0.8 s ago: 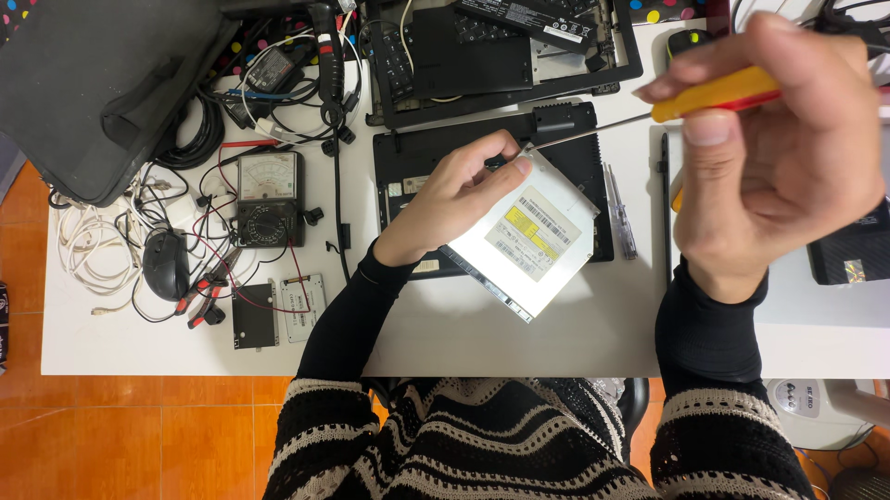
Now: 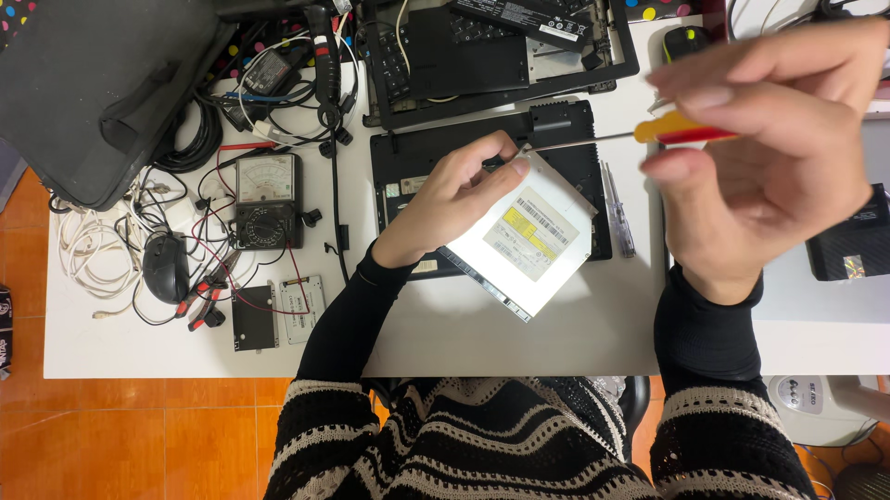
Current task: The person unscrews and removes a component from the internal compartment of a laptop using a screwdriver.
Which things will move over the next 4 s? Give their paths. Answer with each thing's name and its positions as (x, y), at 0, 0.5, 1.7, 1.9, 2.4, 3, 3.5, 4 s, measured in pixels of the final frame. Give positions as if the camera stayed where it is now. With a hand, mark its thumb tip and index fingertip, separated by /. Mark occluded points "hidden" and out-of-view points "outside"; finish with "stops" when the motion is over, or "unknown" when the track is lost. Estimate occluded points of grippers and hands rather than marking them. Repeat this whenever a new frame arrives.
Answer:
silver optical disc drive: (528, 236) (529, 235) (527, 184) (522, 177) (521, 175) (521, 180) (524, 184) (528, 189)
yellow and red screwdriver: (651, 132) (667, 119) (671, 119) (674, 123) (691, 112) (698, 103) (707, 90) (712, 99)
left hand: (526, 165)/(517, 177) (527, 162)/(515, 178) (504, 142)/(481, 160) (501, 141)/(476, 159) (497, 136)/(476, 160) (495, 136)/(474, 163) stops
right hand: (658, 149)/(713, 84) (715, 123)/(766, 54) (717, 132)/(784, 62) (733, 129)/(805, 57) (752, 132)/(829, 50) (751, 131)/(815, 54) (755, 125)/(805, 49) (763, 117)/(801, 45)

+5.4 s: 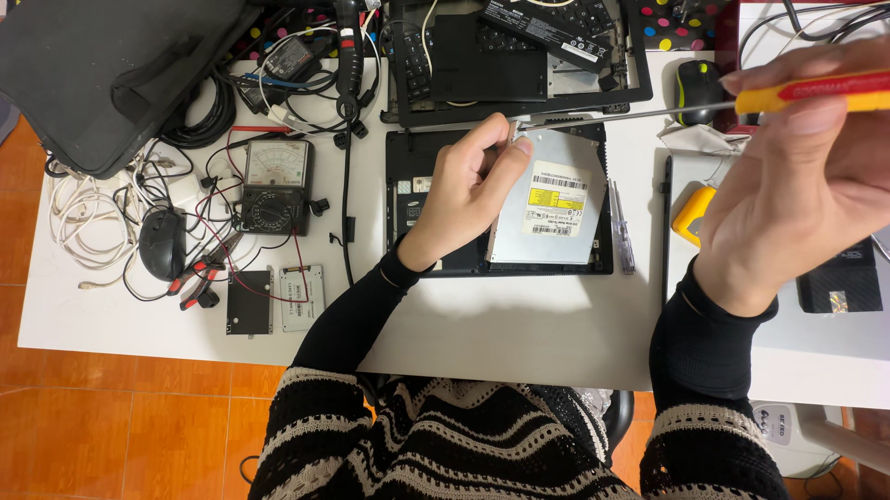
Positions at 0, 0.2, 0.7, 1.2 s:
yellow and red screwdriver: (747, 103) (760, 97) (765, 86) (754, 100)
right hand: (822, 123)/(826, 74) (826, 118)/(825, 70) (836, 111)/(822, 67) (843, 100)/(825, 60)

